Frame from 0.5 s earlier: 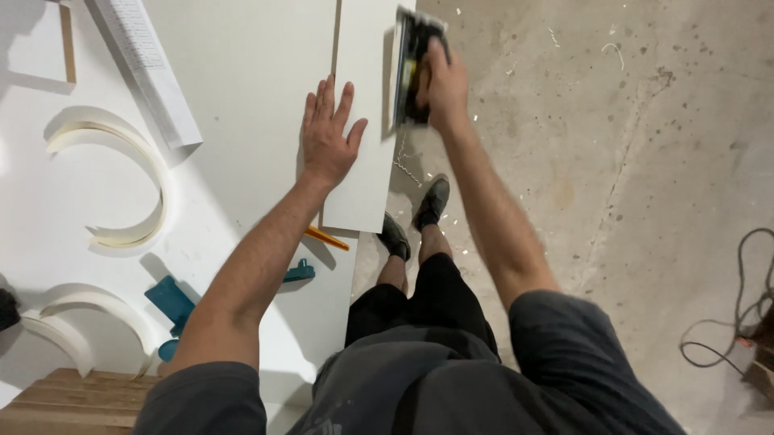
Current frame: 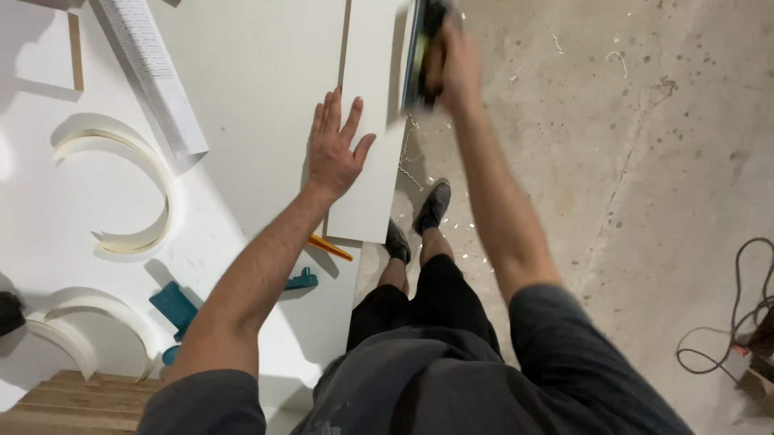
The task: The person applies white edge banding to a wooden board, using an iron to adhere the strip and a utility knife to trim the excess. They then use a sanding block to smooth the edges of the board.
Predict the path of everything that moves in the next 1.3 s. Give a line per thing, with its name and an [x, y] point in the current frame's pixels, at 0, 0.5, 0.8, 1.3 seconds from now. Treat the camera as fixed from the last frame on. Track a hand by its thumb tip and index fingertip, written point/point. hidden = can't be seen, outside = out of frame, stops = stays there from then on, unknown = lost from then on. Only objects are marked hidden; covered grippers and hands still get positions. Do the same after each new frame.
black hand sanding block: [428, 51] [420, 94] [419, 85] [413, 127]
right hand: [444, 34]/[436, 55] [436, 55]/[426, 70] [436, 67]/[427, 83] [429, 114]/[425, 120]

